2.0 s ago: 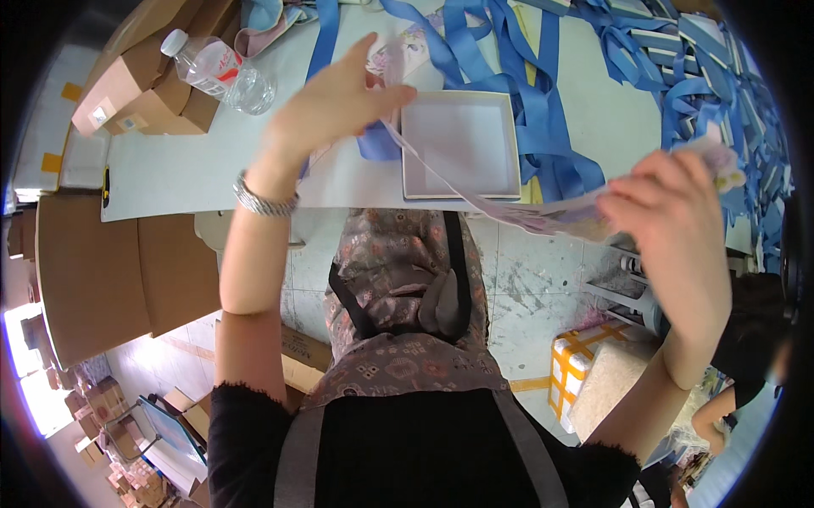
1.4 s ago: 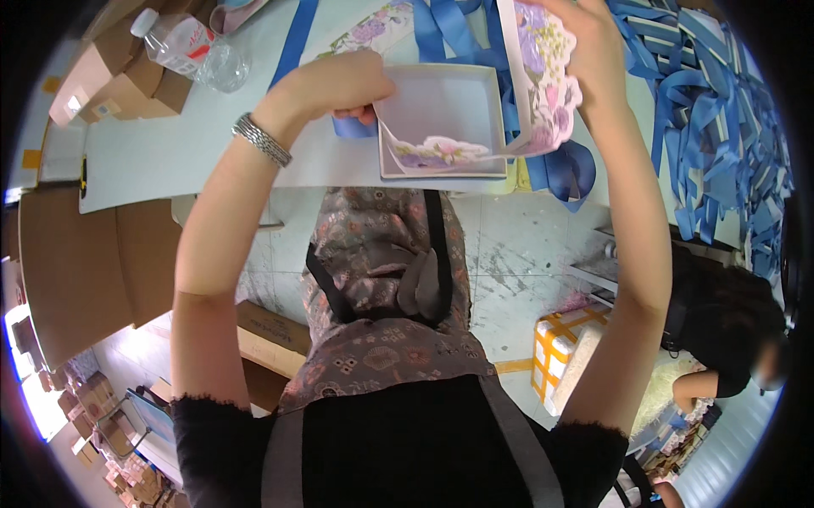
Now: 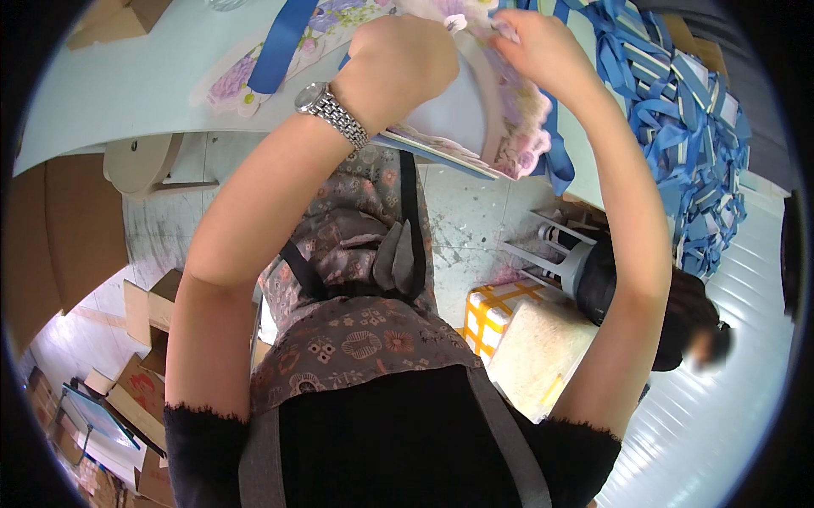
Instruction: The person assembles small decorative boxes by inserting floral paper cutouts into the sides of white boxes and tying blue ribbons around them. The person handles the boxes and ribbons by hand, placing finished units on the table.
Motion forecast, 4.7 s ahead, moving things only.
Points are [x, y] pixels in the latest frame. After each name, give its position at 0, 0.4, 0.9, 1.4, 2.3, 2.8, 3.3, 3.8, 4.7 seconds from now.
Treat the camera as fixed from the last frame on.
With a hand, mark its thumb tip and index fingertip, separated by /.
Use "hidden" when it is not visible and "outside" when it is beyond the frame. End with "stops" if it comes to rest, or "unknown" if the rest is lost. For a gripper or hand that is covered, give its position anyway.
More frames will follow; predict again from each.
blue and white box with ribbons: [445, 117] [458, 136] [456, 142] [446, 160] [461, 158] [463, 162] [451, 94] outside hidden
floral paper cutout strip: [515, 114] [516, 143] [518, 156] [512, 174] [516, 190] [519, 184] [438, 161] [457, 24] hidden
left hand: [424, 60]/[413, 60] [431, 57]/[421, 41] [441, 71]/[427, 61] [454, 90]/[452, 70] [465, 79]/[458, 68] [434, 104]/[447, 59] [392, 60]/outside [337, 4]/outside [321, 43]/outside
right hand: [490, 50]/[500, 25] [547, 100]/[542, 94] [505, 56]/[485, 45] [513, 64]/[497, 57] [485, 81]/[461, 50] [520, 107]/[520, 106] [563, 176]/[575, 99] unknown

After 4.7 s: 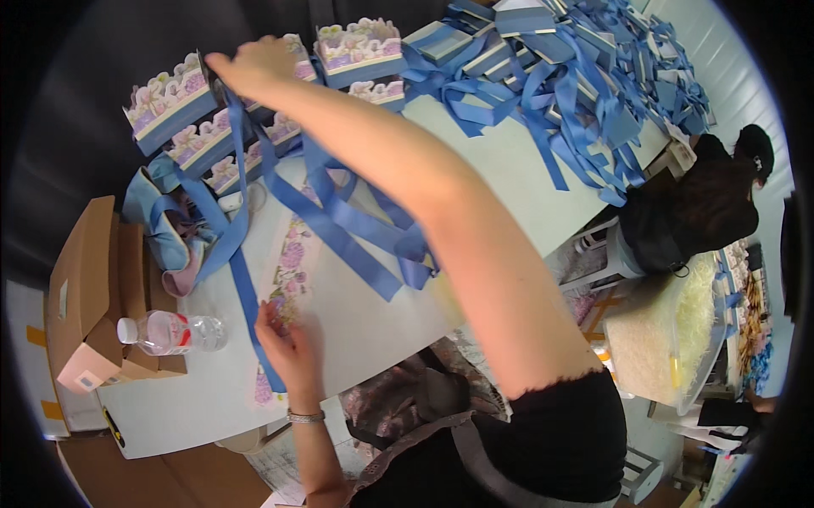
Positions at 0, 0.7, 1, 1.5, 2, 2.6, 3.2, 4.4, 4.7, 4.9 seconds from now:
blue and white box with ribbons: [524, 18] [531, 10] [555, 8] [341, 341] [361, 325] [404, 281] [384, 300] [380, 333] stops
floral paper cutout strip: [293, 260] [293, 260] [293, 260] [293, 260] [293, 260] [293, 260] [283, 265] [340, 305] [339, 318] [315, 319]
left hand: [293, 328]/[266, 305] [306, 325]/[287, 302] [309, 322]/[291, 295] [317, 326]/[244, 271] [335, 317]/[343, 313] [307, 406]/[288, 392] [263, 285]/[250, 281] [354, 409]/[285, 382] [305, 402]/[287, 407] [232, 370]/[226, 372]
right hand: [215, 67]/[245, 57] [535, 37]/[533, 20] [577, 25]/[575, 23] [424, 269]/[394, 230] [403, 267]/[393, 258] [435, 250]/[429, 224] [392, 313]/[384, 281] [383, 403]/[346, 375] [351, 397]/[336, 370] [383, 383]/[369, 360]

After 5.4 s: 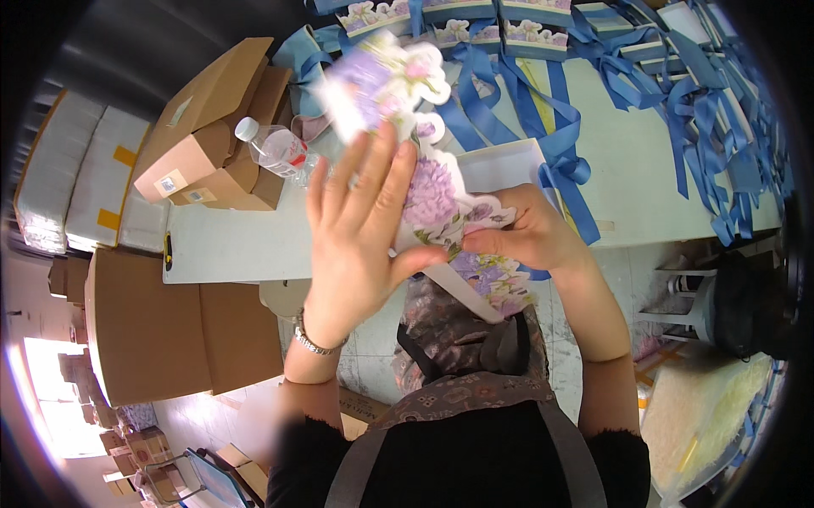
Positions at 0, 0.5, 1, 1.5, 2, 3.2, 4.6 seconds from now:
blue and white box with ribbons: [504, 171] [504, 171] [504, 171] [504, 171] [504, 171] [490, 188] [481, 195]
floral paper cutout strip: [430, 190] [421, 198] [438, 185] [461, 154] [497, 209] [535, 216] [484, 221]
left hand: [439, 224]/[406, 146] [360, 131]/[327, 126] [397, 185]/[393, 176] [455, 245]/[453, 193] [504, 353]/[536, 340] [474, 240]/[478, 224] [445, 190]/[430, 207]
right hand: [467, 245]/[448, 221] [467, 238]/[457, 214] [458, 206]/[454, 192] [472, 192]/[458, 192] [512, 212]/[499, 192] [628, 205]/[608, 195] [490, 145]/[514, 95]

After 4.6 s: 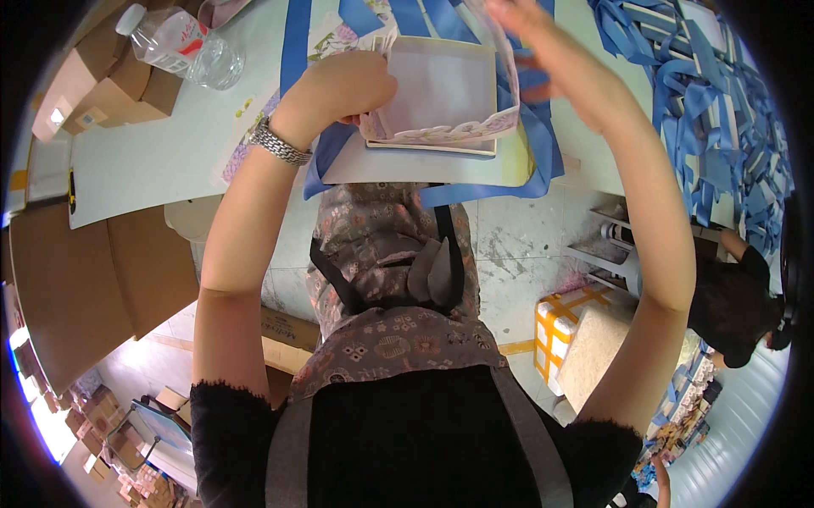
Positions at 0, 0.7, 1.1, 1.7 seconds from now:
blue and white box with ribbons: [435, 95] [445, 123] [451, 126] [445, 130]
floral paper cutout strip: [452, 130] [497, 147] [506, 127] [514, 133]
left hand: [382, 85]/[359, 104] [390, 82]/[372, 90] [401, 90]/[384, 104] [409, 84]/[394, 91]
right hand: [470, 30]/outside [526, 148]/[525, 150] [463, 16]/outside [478, 49]/[482, 36]

